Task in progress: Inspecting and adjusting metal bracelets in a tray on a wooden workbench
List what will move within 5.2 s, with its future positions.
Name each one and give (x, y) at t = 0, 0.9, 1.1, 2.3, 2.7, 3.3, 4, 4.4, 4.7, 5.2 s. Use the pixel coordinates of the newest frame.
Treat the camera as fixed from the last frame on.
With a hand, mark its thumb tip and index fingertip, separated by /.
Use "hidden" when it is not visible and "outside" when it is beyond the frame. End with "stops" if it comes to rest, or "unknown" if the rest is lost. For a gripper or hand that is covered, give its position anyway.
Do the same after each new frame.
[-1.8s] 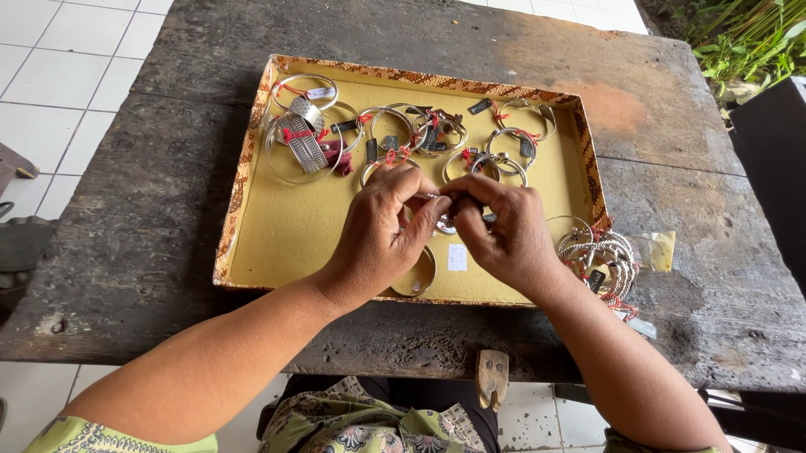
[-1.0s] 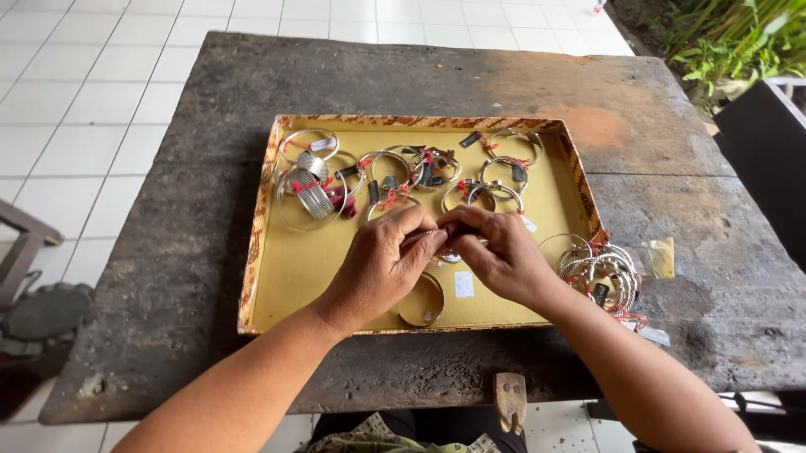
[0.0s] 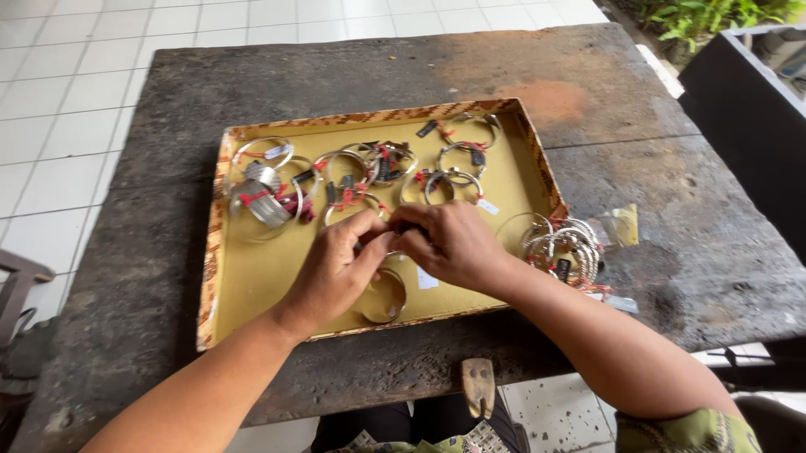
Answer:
twisted silver cuff bracelet: (393, 247) (396, 243) (395, 242) (423, 243) (433, 249) (419, 237) (420, 238) (433, 251) (432, 243) (421, 239)
small maroon polishing cloth: (401, 229) (412, 230) (403, 225) (444, 241) (453, 248) (438, 230) (433, 224) (455, 239) (449, 203) (441, 228)
left hand: (393, 235)/(391, 249) (390, 239)/(396, 241) (387, 240)/(395, 242) (425, 248)/(422, 252) (434, 252)/(432, 262) (424, 243)/(419, 249) (418, 235)/(416, 244) (436, 260)/(427, 264) (429, 248)/(421, 259) (418, 237)/(418, 246)
right hand: (402, 238)/(394, 237) (405, 229)/(412, 232) (406, 227)/(402, 236) (449, 242)/(431, 243) (453, 236)/(437, 257) (430, 238)/(421, 226) (431, 231)/(417, 207) (455, 241)/(436, 251) (454, 198)/(430, 199) (431, 236)/(416, 220)

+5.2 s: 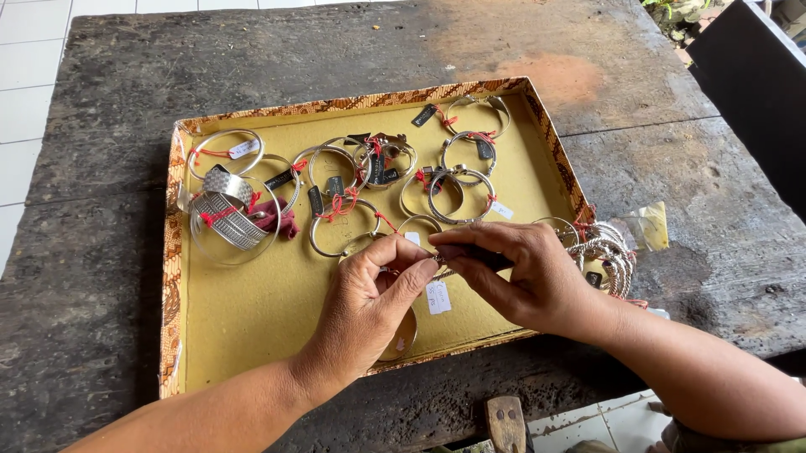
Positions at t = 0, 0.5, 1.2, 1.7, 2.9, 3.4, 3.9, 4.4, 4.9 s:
twisted silver cuff bracelet: (438, 267) (444, 265) (441, 272) (436, 265) (439, 283) (446, 293) stops
small maroon polishing cloth: (463, 254) (464, 236) (456, 253) (458, 251) (464, 281) (461, 295) (460, 297) hidden hidden
left hand: (434, 264)/(434, 274) (431, 264)/(433, 274) (437, 269)/(432, 282) (430, 260)/(425, 274) (450, 287)/(435, 300) (451, 297)/(431, 312) (458, 300)/(432, 322) (457, 305)/(433, 323) (450, 297)/(434, 327)
right hand: (452, 265)/(432, 244) (467, 234)/(438, 234) (452, 264)/(443, 258) (451, 263)/(433, 231) (476, 292)/(453, 283) (477, 311)/(472, 299) (481, 311)/(479, 309) (483, 318)/(476, 306) (467, 308)/(464, 287)

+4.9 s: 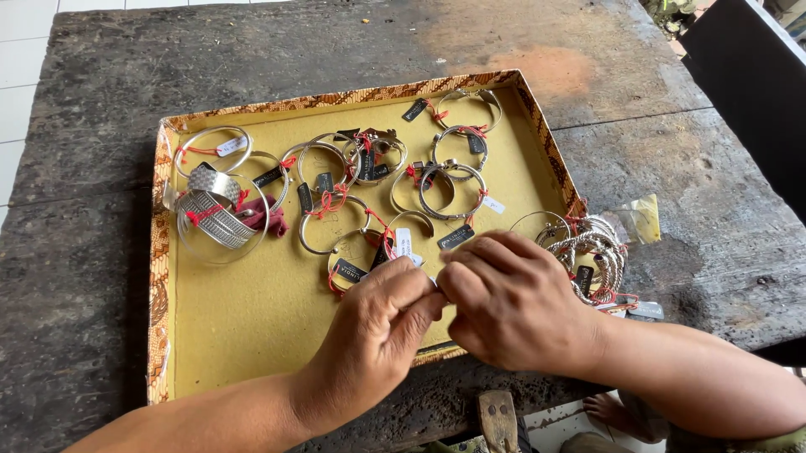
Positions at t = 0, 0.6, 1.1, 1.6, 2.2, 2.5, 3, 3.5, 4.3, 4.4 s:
twisted silver cuff bracelet: (437, 286) (437, 287) (436, 287) (437, 288) (420, 259) (423, 268) (425, 257) (433, 275) (435, 268) (439, 258)
small maroon polishing cloth: hidden hidden hidden hidden (442, 246) (440, 258) (452, 226) (452, 246) (450, 233) (454, 226)
left hand: (440, 293)/(424, 324) (445, 301)/(416, 324) (445, 300)/(414, 324) (445, 304)/(429, 319) (408, 258)/(420, 285) (413, 267)/(423, 296) (405, 254)/(426, 275) (414, 260)/(432, 269) (416, 256)/(432, 262) (413, 250)/(432, 255)
right hand: (458, 304)/(454, 283) (478, 304)/(446, 290) (460, 304)/(456, 288) (461, 305)/(452, 288) (460, 246)/(409, 221) (445, 264)/(414, 251) (461, 218)/(418, 205) (434, 250)/(432, 264) (440, 246)/(437, 253) (448, 230)/(435, 254)

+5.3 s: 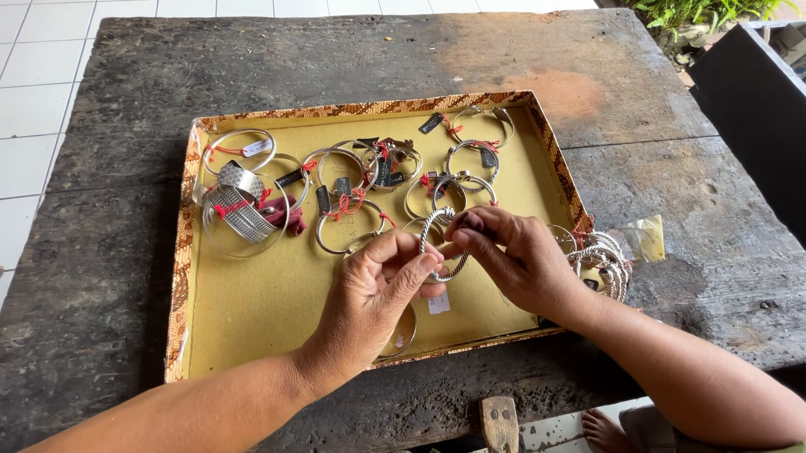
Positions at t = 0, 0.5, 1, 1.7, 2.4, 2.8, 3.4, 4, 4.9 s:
twisted silver cuff bracelet: (442, 247) (441, 237) (442, 231) (444, 247) (454, 249) (431, 221) (435, 226) (445, 241) (436, 236)
small maroon polishing cloth: (467, 225) (479, 220) (490, 218) (477, 231) (477, 231) (484, 208) (488, 192) (472, 227) (467, 230)
left hand: (433, 260)/(432, 266) (428, 255)/(433, 257) (425, 252)/(427, 253) (446, 280)/(445, 279) (448, 282)/(447, 285) (422, 249)/(423, 253) (426, 257)/(427, 260) (441, 271)/(435, 272) (422, 250)/(430, 257)
right hand: (455, 233)/(452, 249) (460, 234)/(445, 219) (502, 190)/(449, 213) (461, 232)/(450, 252) (461, 242)/(461, 219) (468, 223)/(469, 210) (489, 200)/(506, 194) (473, 233)/(484, 223) (468, 231)/(447, 216)

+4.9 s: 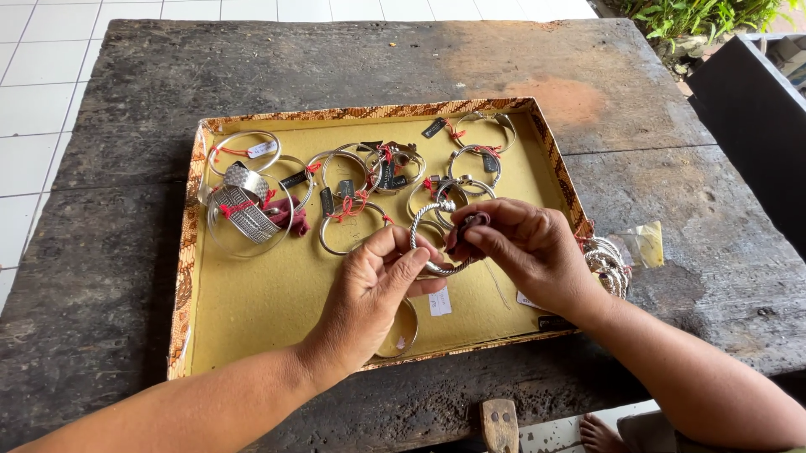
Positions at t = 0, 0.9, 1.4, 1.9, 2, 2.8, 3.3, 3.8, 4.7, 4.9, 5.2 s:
twisted silver cuff bracelet: (440, 238) (443, 225) (462, 256) (449, 244) (442, 233) (453, 255) (453, 267) (452, 268) (425, 271) (431, 289) (447, 268)
small maroon polishing cloth: (470, 233) (494, 214) (476, 250) (469, 241) (472, 247) (487, 233) (471, 257) (482, 250) (459, 241) (436, 238) (466, 245)
left hand: (426, 252)/(433, 259) (435, 252)/(433, 256) (473, 296)/(472, 297) (443, 279)/(445, 284) (425, 252)/(428, 254) (428, 252)/(432, 245) (432, 256)/(433, 252) (433, 265)/(436, 263) (437, 265)/(444, 268) (447, 277)/(447, 282) (443, 279)/(448, 278)
right hand: (471, 234)/(450, 218) (501, 191)/(465, 189) (456, 242)/(446, 240) (470, 239)/(469, 241) (469, 240)/(459, 251) (492, 234)/(462, 198) (467, 265)/(455, 246) (467, 260)/(466, 244) (451, 246)/(431, 216) (458, 264)/(423, 249) (468, 245)/(456, 235)

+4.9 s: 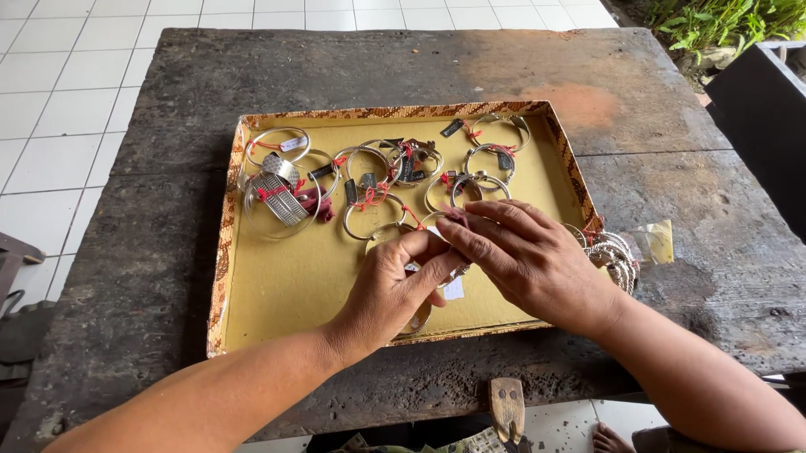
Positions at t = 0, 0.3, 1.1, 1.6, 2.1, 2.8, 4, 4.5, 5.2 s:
twisted silver cuff bracelet: (447, 267) (463, 250) (456, 228) (447, 249) (456, 234) (459, 240) (460, 261) (448, 233) (392, 229)
small maroon polishing cloth: (453, 220) (481, 229) (495, 211) (454, 223) (490, 200) (489, 201) (478, 260) (467, 240) (427, 243)
left hand: (462, 256)/(462, 263) (458, 258)/(463, 260) (436, 230)/(439, 222) (454, 249)/(456, 253) (440, 236)/(440, 232) (440, 236)/(441, 236) (458, 255)/(452, 253) (441, 233)/(455, 225) (362, 227)/(384, 237)
right hand: (473, 245)/(442, 228) (482, 229)/(472, 220) (480, 216)/(473, 206) (471, 252)/(442, 222) (490, 213)/(472, 180) (493, 209)/(472, 191) (464, 265)/(463, 258) (472, 214)/(457, 236) (424, 203)/(409, 235)

